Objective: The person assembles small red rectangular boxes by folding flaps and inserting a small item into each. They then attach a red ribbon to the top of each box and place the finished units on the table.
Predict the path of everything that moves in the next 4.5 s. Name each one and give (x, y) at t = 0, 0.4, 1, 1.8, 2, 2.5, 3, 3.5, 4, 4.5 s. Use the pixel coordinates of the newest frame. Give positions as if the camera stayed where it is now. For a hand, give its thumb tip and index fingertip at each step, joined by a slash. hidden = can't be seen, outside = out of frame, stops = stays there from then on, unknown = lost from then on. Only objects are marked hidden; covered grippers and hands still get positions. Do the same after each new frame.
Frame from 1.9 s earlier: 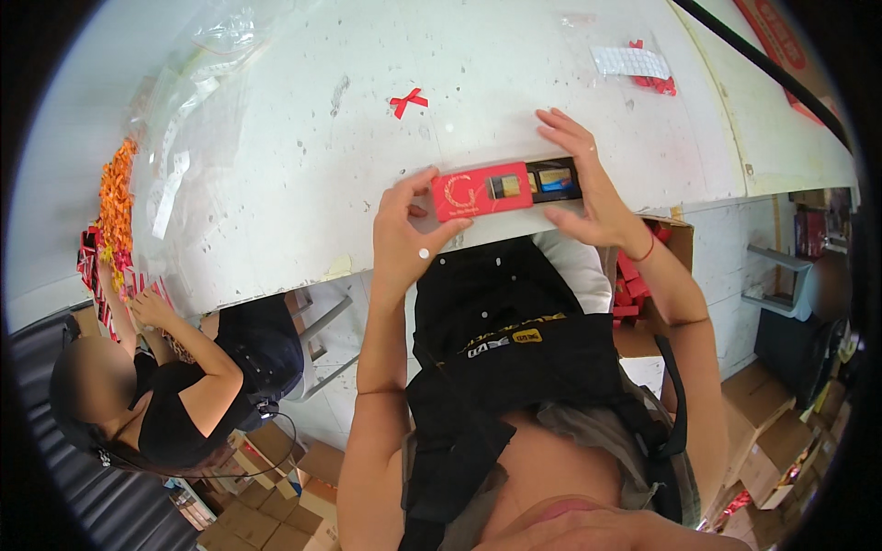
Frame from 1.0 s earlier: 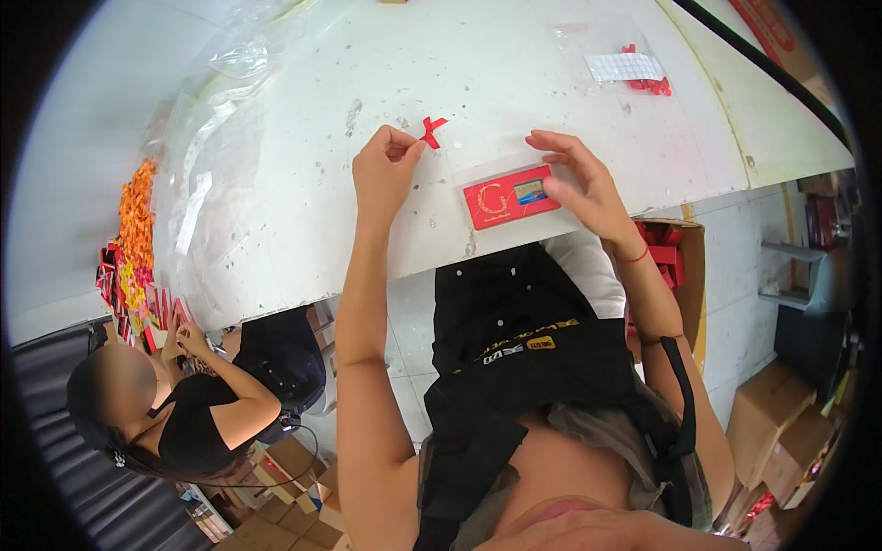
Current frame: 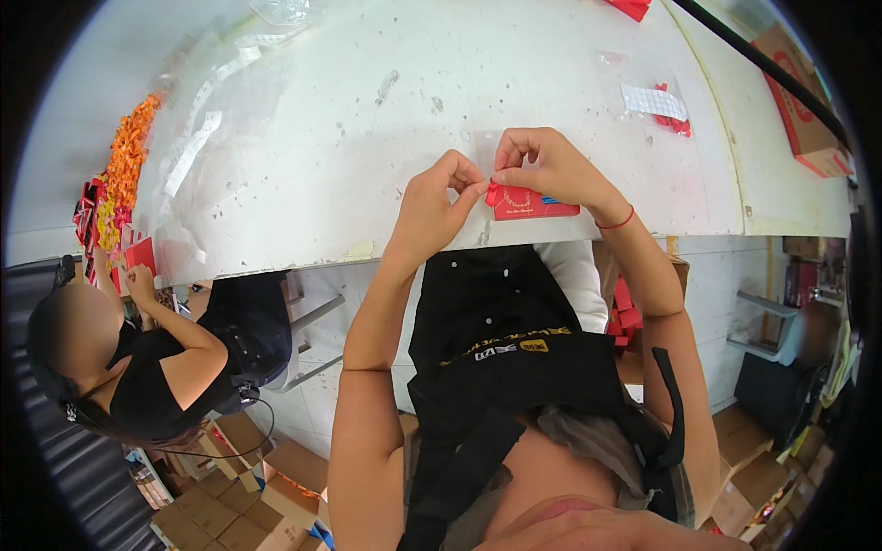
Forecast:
red box with window: (533, 201) (531, 199) (553, 211) hidden hidden hidden hidden hidden hidden hidden
red ribbon bow: (493, 191) (494, 186) (532, 189) hidden hidden hidden hidden hidden hidden hidden
red box with window: hidden hidden outside (498, 52) (523, 123) (523, 186) stops
left hand: (483, 186)/(474, 180) (483, 179)/(472, 165) (520, 180)/(516, 170) (452, 35)/(460, 45) (462, 96)/(475, 117) (470, 175)/(464, 162) (482, 171)/(483, 154) (482, 169)/(480, 158) (482, 163)/(480, 162) (465, 166)/(465, 165)
right hand: (502, 176)/(505, 172) (500, 173)/(506, 166) (560, 238)/(558, 189) (709, 301)/(730, 260) (624, 256)/(651, 204) (539, 214)/(543, 170) (528, 223)/(545, 188) (527, 222)/(546, 187) (526, 221)/(544, 191) (529, 219)/(545, 184)

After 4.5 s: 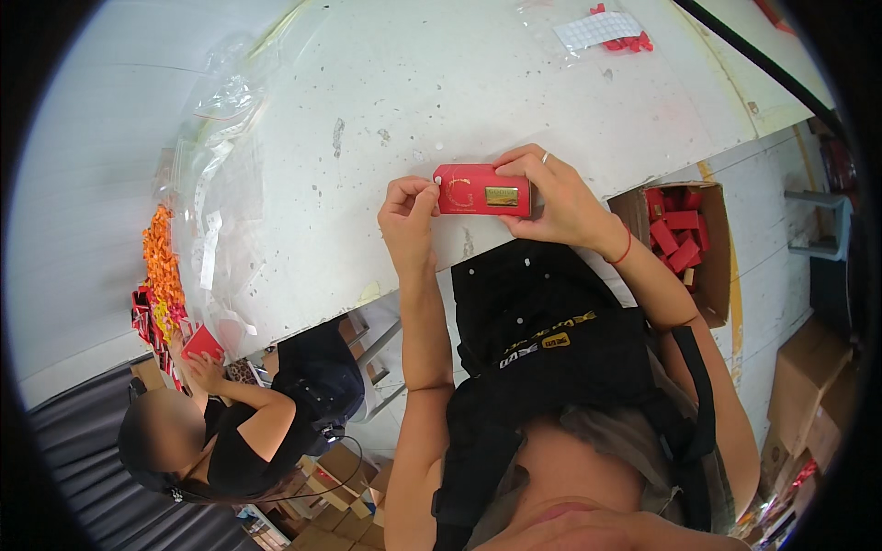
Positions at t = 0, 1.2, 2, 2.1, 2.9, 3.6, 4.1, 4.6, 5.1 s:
clear plastic bag of red bows: (606, 37) (606, 37) (576, 37) (577, 37) (575, 42) (573, 46) (588, 44) (607, 44) (607, 44)
white sheet of adhesive dots: (597, 30) (597, 30) (569, 34) (571, 34) (578, 51) (568, 45) (586, 44) (599, 41) (599, 41)
bunch of red ribbon bows: hidden hidden hidden hidden hidden hidden (463, 106) (466, 131) (456, 121)
red ribbon bow: hidden hidden hidden hidden hidden hidden hidden (452, 114) (418, 101)
left hand: (430, 185)/(430, 184) (380, 313)/(389, 316) (535, 38)/(555, 11) (538, 38)/(556, 9) (586, 42)/(584, 33) (576, 17)/(576, 16) (448, 95)/(453, 87) (404, 123)/(402, 112) (409, 107)/(412, 107)
right hand: (508, 214)/(505, 176) (608, 44)/(614, 12) (607, 22)/(603, 9) (608, 24)/(602, 9) (612, 30)/(594, 10) (606, 29)/(592, 13) (630, 18)/(617, 1) (448, 115)/(448, 106) (428, 110)/(433, 106)

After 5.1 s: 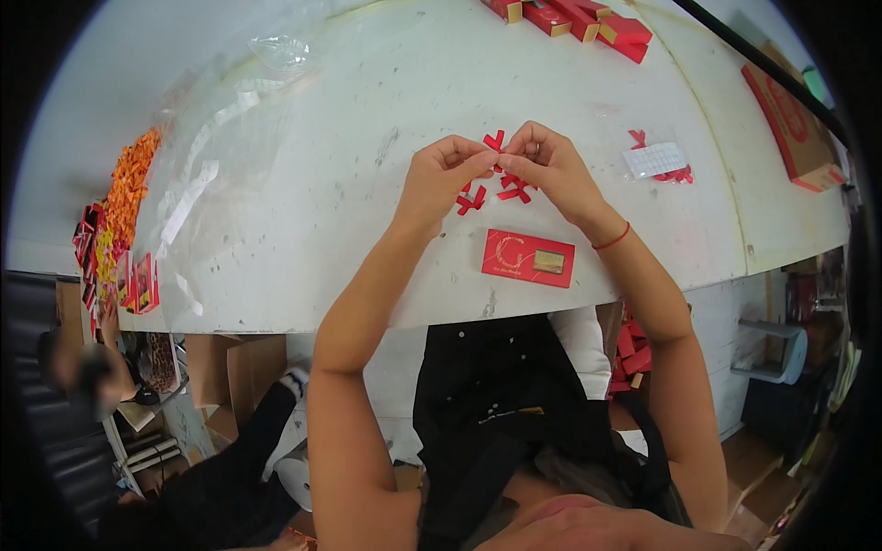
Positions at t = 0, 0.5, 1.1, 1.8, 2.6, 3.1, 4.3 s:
red box with window: (528, 258) (528, 258) (528, 258) (528, 258) (530, 262) (681, 349) hidden
red ribbon bow: (496, 147) (499, 157) (495, 235) (488, 241) (488, 240) (668, 326) hidden
left hand: (486, 150)/(485, 150) (493, 166)/(492, 168) (489, 230)/(480, 236) (478, 239)/(468, 245) (485, 236)/(478, 239) (486, 163)/(485, 156) (537, 290)/(543, 248)
right hand: (503, 161)/(508, 159) (503, 179)/(507, 149) (508, 225)/(504, 224) (503, 232)/(507, 232) (506, 245)/(499, 209) (668, 365)/(682, 319) (557, 295)/(562, 229)

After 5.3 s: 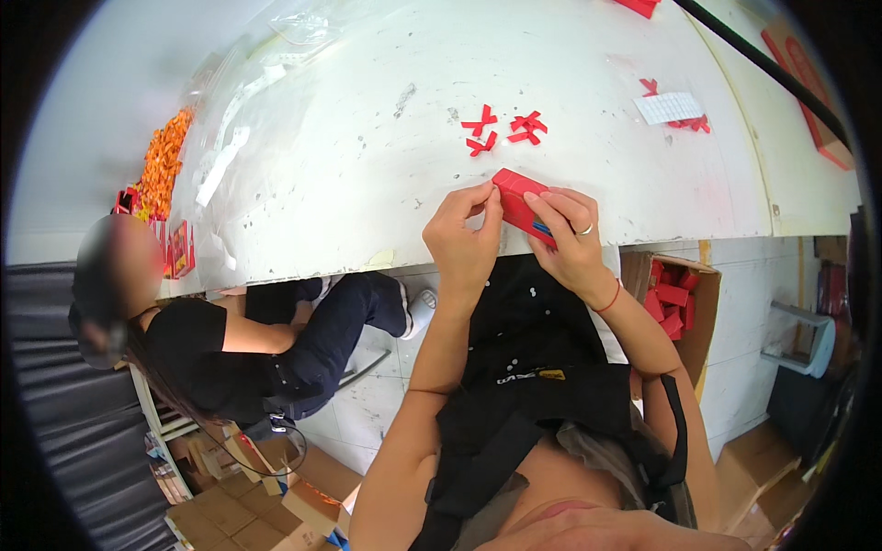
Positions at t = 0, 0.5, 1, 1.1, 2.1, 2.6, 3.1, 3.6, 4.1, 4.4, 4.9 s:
red ribbon bow: (481, 145) (481, 145) (481, 145) (481, 145) (478, 159) (509, 178) (499, 179) (500, 187) (495, 189) stops
red box with window: (525, 207) (525, 204) (522, 202) (522, 206) (536, 197) (536, 197) (517, 201) (520, 205) (512, 207) stops
left hand: (492, 191)/(489, 182) (489, 189)/(486, 185) (490, 188)/(485, 190) (471, 195)/(468, 198) (467, 154)/(481, 149) (491, 177)/(487, 177) (486, 179)/(484, 181) (485, 188)/(482, 189) (477, 193)/(471, 195) (477, 184)/(468, 187) (480, 186)/(480, 182)
right hand: (538, 229)/(527, 196) (537, 226)/(530, 194) (536, 226)/(528, 196) (534, 227)/(531, 189) (549, 222)/(543, 176) (527, 199)/(539, 166) (512, 188)/(515, 164) (516, 229)/(519, 184) (505, 226)/(510, 188) stops

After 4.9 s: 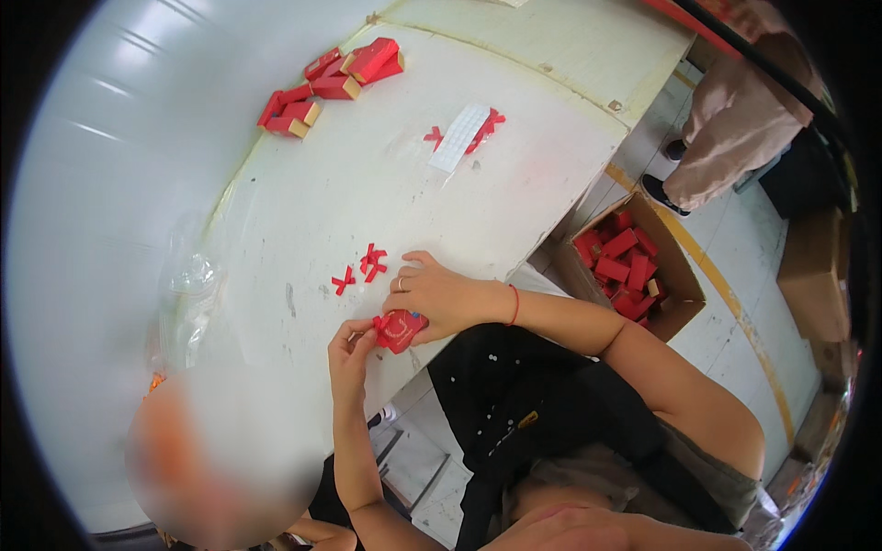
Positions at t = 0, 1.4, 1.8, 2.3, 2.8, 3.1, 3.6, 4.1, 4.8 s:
red ribbon bow: (343, 280) (343, 280) (343, 280) (343, 280) (343, 280) (343, 280) (343, 280) (343, 280) (345, 300)
red box with window: hidden (353, 70) (366, 103) (407, 324) (413, 335) (418, 335) (423, 332) (438, 293) (428, 301)
left hand: (375, 329)/(374, 325) (375, 87)/(353, 69) (341, 114)/(338, 110) (351, 351)/(350, 341) (378, 344)/(370, 340) (382, 338)/(375, 335) (389, 337)/(383, 336) (349, 393)/(345, 390) (346, 294)/(343, 295)
right hand: (409, 343)/(392, 313) (380, 204)/(384, 201) (385, 149)/(386, 98) (429, 328)/(396, 301) (438, 335)/(406, 325) (441, 338)/(412, 325) (446, 334)/(418, 326) (455, 304)/(434, 268) (456, 306)/(429, 274)

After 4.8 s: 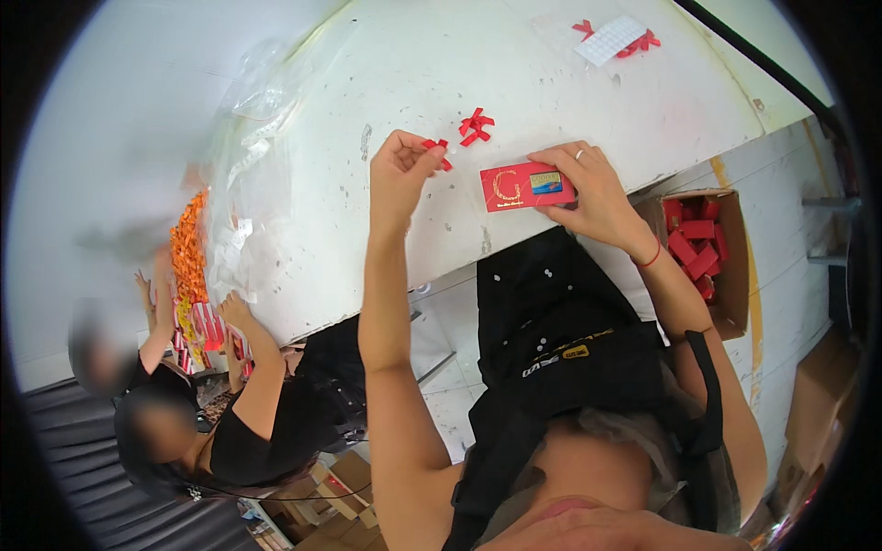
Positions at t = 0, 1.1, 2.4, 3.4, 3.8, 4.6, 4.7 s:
red ribbon bow: (437, 152) (486, 171) hidden hidden hidden hidden hidden
red box with window: hidden hidden outside (528, 184) (523, 198) stops
left hand: (440, 146)/(435, 146) (476, 175)/(472, 182) outside (489, 179)/(484, 160) (486, 188)/(477, 168) (488, 190)/(484, 186) (490, 188)/(485, 187)
right hand: (551, 203)/(540, 158) (548, 208)/(537, 159) (630, 126)/(639, 106) (544, 210)/(530, 168) (536, 217)/(521, 180) (535, 221)/(526, 187) (537, 221)/(524, 189)

